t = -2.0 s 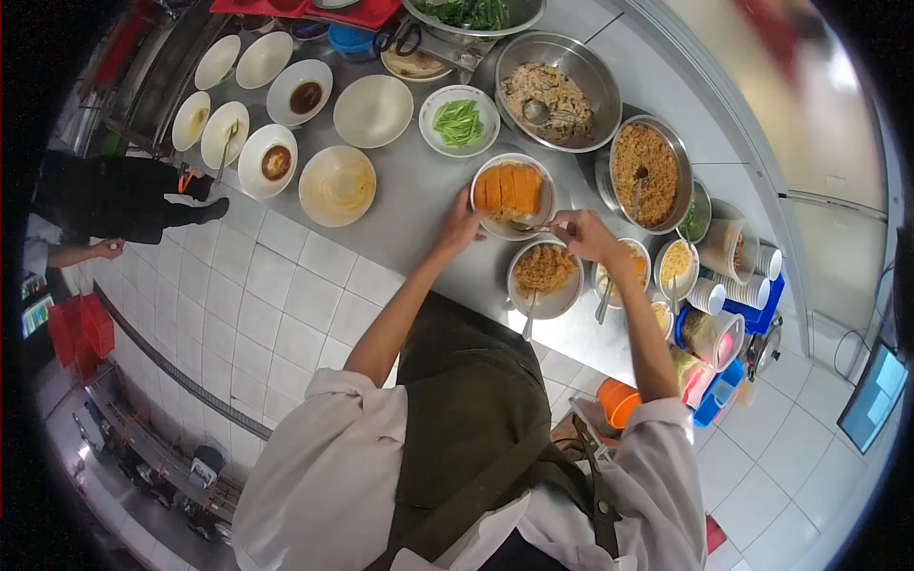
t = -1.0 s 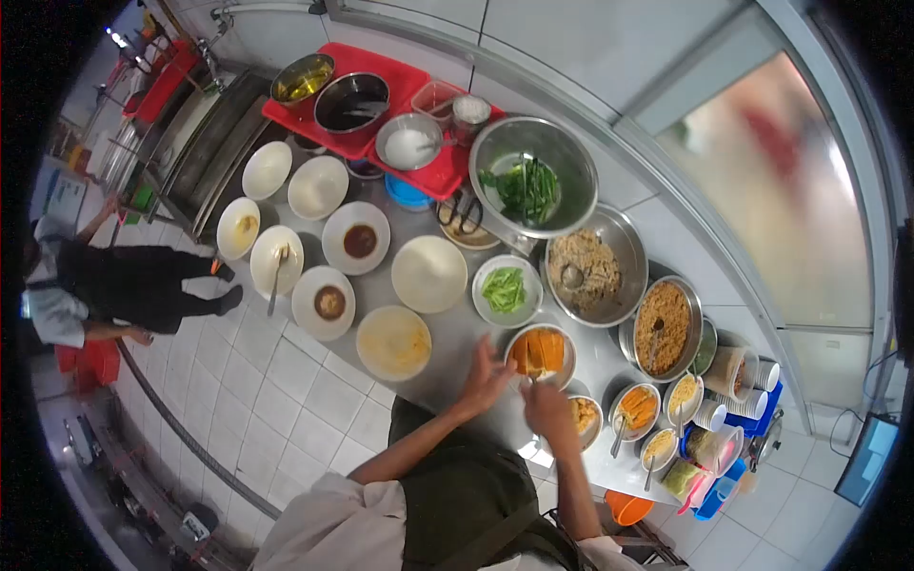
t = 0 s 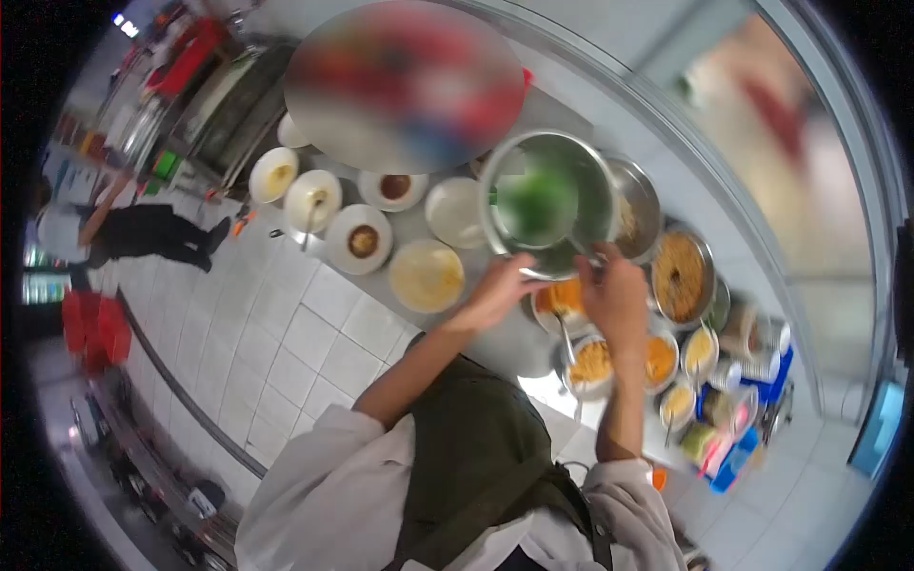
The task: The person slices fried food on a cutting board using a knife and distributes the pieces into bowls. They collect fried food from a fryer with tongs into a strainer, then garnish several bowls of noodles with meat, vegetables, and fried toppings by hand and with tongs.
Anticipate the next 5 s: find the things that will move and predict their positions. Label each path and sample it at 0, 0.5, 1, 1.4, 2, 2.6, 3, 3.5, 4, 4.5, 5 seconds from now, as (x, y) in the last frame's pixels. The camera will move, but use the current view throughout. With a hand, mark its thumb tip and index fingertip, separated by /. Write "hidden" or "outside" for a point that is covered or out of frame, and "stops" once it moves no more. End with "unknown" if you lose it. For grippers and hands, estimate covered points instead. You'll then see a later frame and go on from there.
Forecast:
steel mixing bowl for greens: (548, 204) (499, 356) (496, 374) (495, 378) (488, 352) (492, 341) (493, 339) (494, 338) (495, 314) (512, 300) (496, 300)
metal tongs: (584, 243) (515, 376) (516, 404) (518, 426) (564, 400) (580, 272) (588, 278) (585, 278) (596, 309) (549, 320) (614, 285)
portion of leafy greens: hidden hidden hidden hidden hidden hidden hidden hidden hidden (515, 306) (574, 267)
left hand: (533, 254)/(545, 248) (487, 399)/(489, 379) (474, 408)/(480, 388) (469, 408)/(481, 393) (471, 383)/(478, 371) (481, 374)/(485, 370) (480, 376)/(484, 372) (482, 378)/(481, 367) (485, 359)/(486, 349) (496, 346)/(495, 335) (481, 341)/(482, 328)
right hand: (586, 257)/(597, 246) (530, 390)/(534, 390) (531, 424)/(533, 416) (528, 446)/(530, 438) (570, 411)/(576, 395) (594, 286)/(599, 279) (606, 289)/(607, 282) (603, 291)/(607, 287) (605, 318)/(605, 307) (572, 332)/(570, 324) (633, 299)/(632, 289)

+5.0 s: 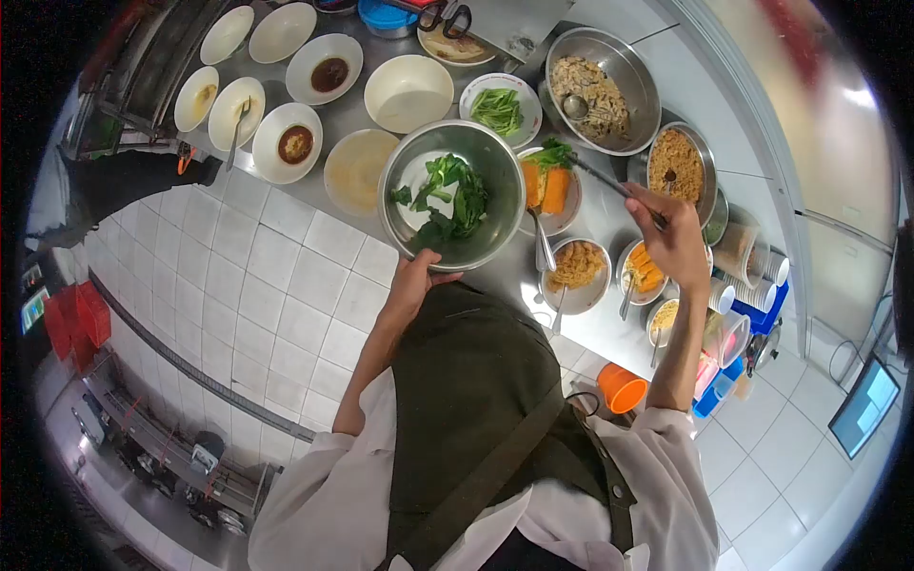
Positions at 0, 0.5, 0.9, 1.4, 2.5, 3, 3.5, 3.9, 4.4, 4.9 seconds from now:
steel mixing bowl for greens: (451, 196) (441, 201) (443, 194) (439, 184) (468, 188) (535, 219) (602, 266) (605, 279) (609, 271) (599, 265)
metal tongs: (606, 180) (577, 180) (571, 175) (577, 171) (508, 206) (606, 261) (704, 284) (684, 273) stops
portion of leafy greens: hidden hidden hidden hidden hidden (587, 235) (693, 272) (675, 262) (683, 271) (680, 270)
left hand: (435, 248)/(437, 231) (426, 253)/(428, 237) (424, 244)/(428, 233) (421, 235)/(426, 225) (458, 250)/(461, 236) (523, 281)/(520, 265) (594, 316)/(590, 301) (599, 329)/(592, 314) (599, 324)/(593, 306) (591, 318)/(582, 299)
right hand: (631, 200)/(629, 187) (588, 191)/(589, 187) (583, 186)/(585, 176) (600, 181)/(593, 171) (522, 224)/(535, 222) (626, 285)/(622, 267) (714, 300)/(712, 287) (694, 288)/(694, 282) (696, 294)/(700, 288) (691, 292)/(694, 290)

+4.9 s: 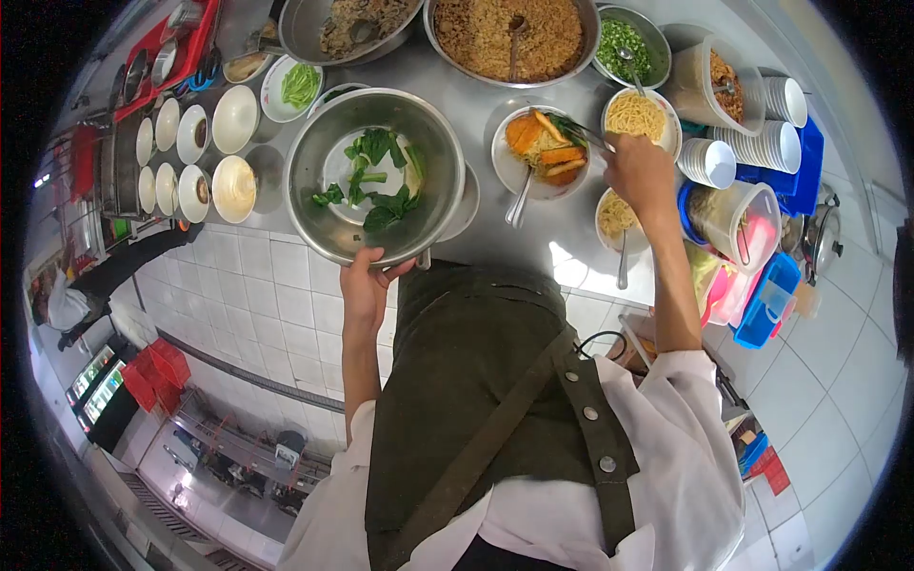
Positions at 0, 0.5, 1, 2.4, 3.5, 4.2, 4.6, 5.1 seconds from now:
steel mixing bowl for greens: (374, 177) (377, 177) (381, 190) (589, 129) (545, 144) (566, 155) (577, 161) (563, 153)
metal tongs: (586, 134) (588, 147) (591, 155) (695, 173) (677, 165) (615, 152) (607, 150) (611, 145)
portion of leafy greens: hidden hidden hidden (648, 138) (633, 108) stops
portion of leafy greens: hidden hidden hidden hidden (530, 109) (551, 114) (564, 121) (568, 115)
left hand: (377, 243)/(380, 223) (378, 245)/(381, 224) (384, 254)/(387, 233) (568, 189)/(575, 188) (534, 213)/(540, 201) (557, 221)/(556, 201) (567, 225)/(572, 208) (555, 220)/(557, 199)
right hand: (609, 157)/(617, 153) (608, 162)/(607, 149) (615, 168)/(600, 143) (720, 199)/(713, 176) (703, 189)/(699, 166) (641, 176)/(637, 184) (613, 161)/(617, 182) (632, 169)/(630, 183)

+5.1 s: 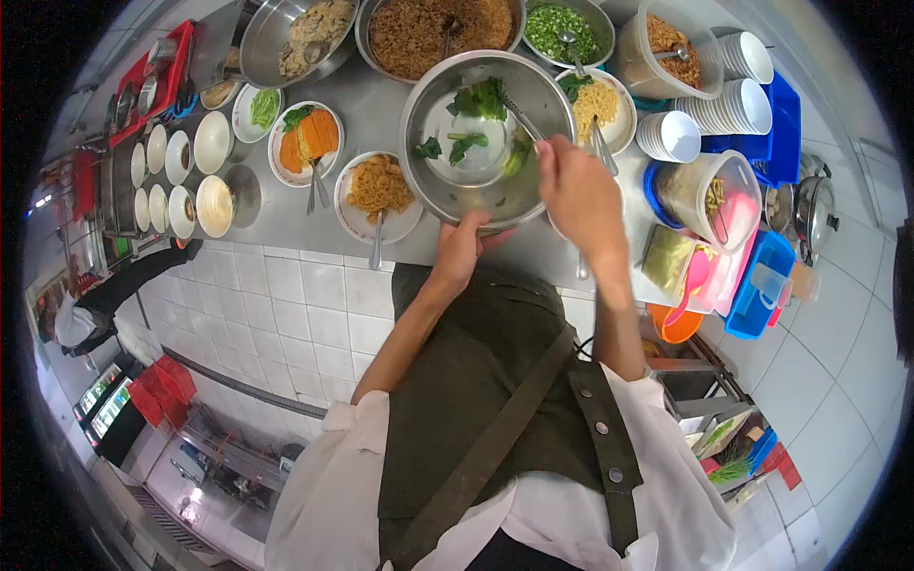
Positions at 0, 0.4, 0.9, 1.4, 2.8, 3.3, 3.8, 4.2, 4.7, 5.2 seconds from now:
steel mixing bowl for greens: (487, 140) (480, 141) (476, 154) (448, 186) (438, 178) (376, 213) (394, 181) (400, 181) (393, 196) (351, 231)
metal tongs: (524, 121) (568, 130) (599, 102) (598, 92) (605, 108) (619, 120) (464, 181) (451, 194) (506, 174) (530, 113)
portion of leafy greens: (480, 100) (512, 108) (534, 85) (569, 90) stops
portion of leafy greens: hidden hidden (458, 161) (437, 194) (421, 184) (368, 220) (384, 186) (395, 184) (421, 179) (488, 111)
left hand: (483, 207)/(488, 188) (475, 204)/(485, 191) (463, 216)/(472, 205) (436, 246)/(442, 229) (421, 241)/(428, 227) (374, 277)/(378, 259) (403, 249)/(411, 228) (404, 250)/(412, 227) (389, 261)/(398, 241) (351, 292)/(361, 274)
right hand: (547, 142)/(554, 158) (595, 148)/(598, 154) (635, 126)/(634, 125) (615, 90)/(607, 76) (610, 113)/(620, 109) (626, 129)/(634, 123) (460, 207)/(475, 210) (444, 218)/(458, 215) (489, 191)/(497, 182) (516, 116)/(533, 116)

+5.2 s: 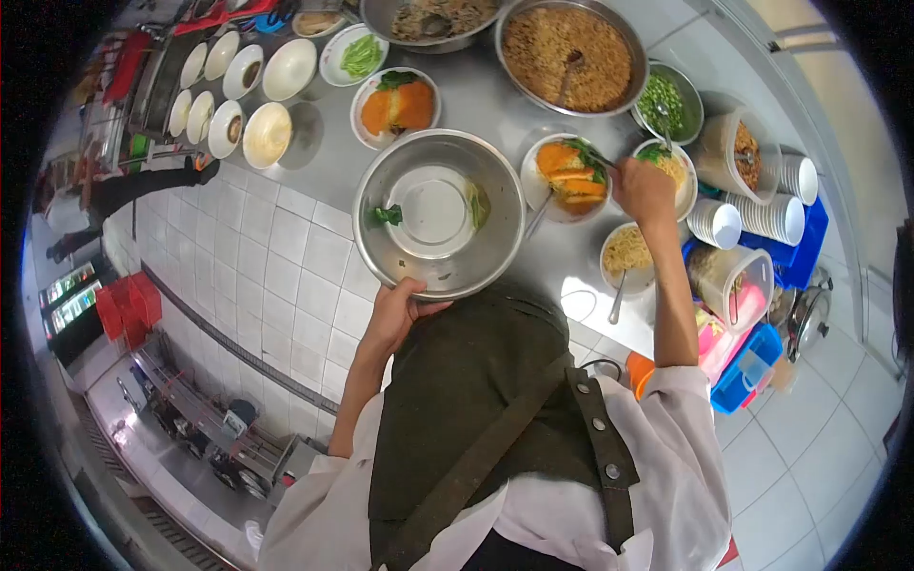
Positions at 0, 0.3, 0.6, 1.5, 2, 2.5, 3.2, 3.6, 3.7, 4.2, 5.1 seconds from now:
steel mixing bowl for greens: (438, 214) (398, 179) (352, 53) outside stops
metal tongs: (604, 161) (619, 189) (374, 66) outside stops
small white bowl of plain noodles: (631, 257) (631, 257) (631, 257) (631, 257) (626, 257) (616, 253) (616, 253) (616, 255) (617, 255) (597, 261) (569, 32)
metal fork and spoon pair: (618, 298) (618, 298) (618, 298) (650, 283) (633, 281) (621, 287) (606, 295) (606, 295) (606, 295) (591, 311) (591, 85)
metal serving spoon: (568, 74) (568, 74) (568, 74) (568, 74) (568, 74) (568, 74) (580, 54) (587, 58) (579, 60) (577, 75) (593, 27)
left hand: (420, 274)/(428, 259) (380, 238)/(393, 224) (323, 99)/(339, 93) (501, 191)/(516, 178) (599, 258)/(604, 221) (559, 235)/(555, 229) (563, 176)/(555, 171) (591, 266)/(593, 227) (591, 264)/(594, 222) (564, 266)/(570, 222) (536, 46)/(540, 23)
right hand: (615, 167)/(626, 171) (607, 194)/(617, 177) (390, 118)/(409, 93) (658, 307)/(662, 290) (627, 301)/(638, 282) (606, 234)/(619, 224) (588, 48)/(589, 47) (594, 57)/(597, 58) (590, 65)/(592, 65) (582, 67)/(583, 69) (619, 62)/(611, 23)

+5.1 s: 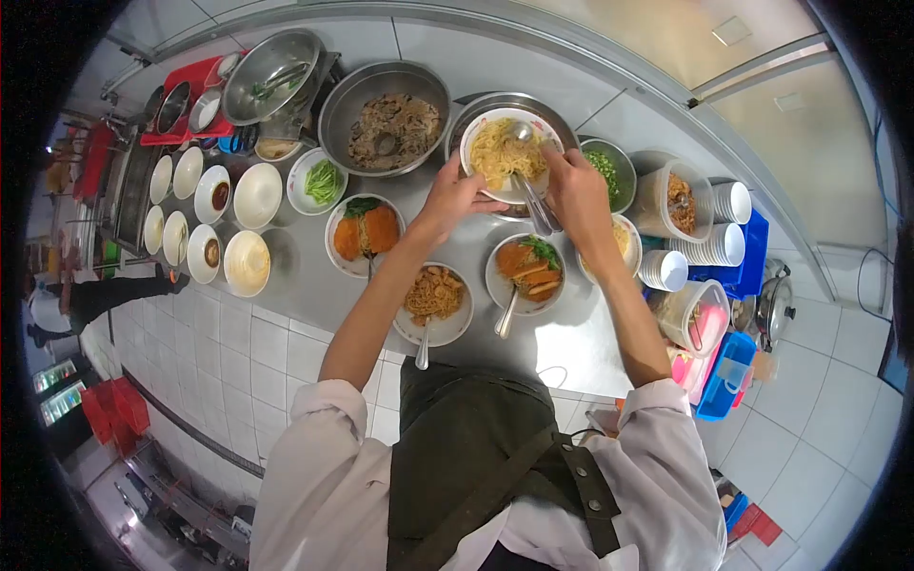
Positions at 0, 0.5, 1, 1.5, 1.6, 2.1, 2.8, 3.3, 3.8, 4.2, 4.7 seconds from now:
small white bowl of plain noodles: (510, 154) (541, 176) (563, 356) (579, 344) (587, 339) stops
metal fork and spoon pair: (536, 206) (561, 234) (571, 400) (592, 376) (592, 376) (592, 376) (592, 376) (592, 376) (592, 376) (592, 376) hidden
metal serving spoon: (528, 136) (577, 127) (531, 169) stops
short metal ladle: (384, 143) (384, 143) (385, 143) (386, 143) (386, 143) (382, 144) (376, 147) (395, 146) (389, 137) (387, 139) (403, 140)
left hand: (484, 176)/(483, 146) (512, 200)/(510, 162) (540, 375)/(534, 341) (569, 363)/(553, 338) (559, 374)/(547, 345) (373, 165)/(357, 155) (366, 164)/(333, 152) (357, 172)/(335, 150) (351, 166)/(336, 152) stops
right hand: (556, 175)/(545, 140) (599, 159)/(588, 145) (561, 184)/(568, 182) (398, 136)/(397, 122) (400, 139)/(399, 126) (391, 134)/(392, 128) (384, 155)/(387, 159) (391, 113)/(389, 123) (383, 135)/(383, 137) (383, 142)/(392, 146) (395, 130)/(393, 134)

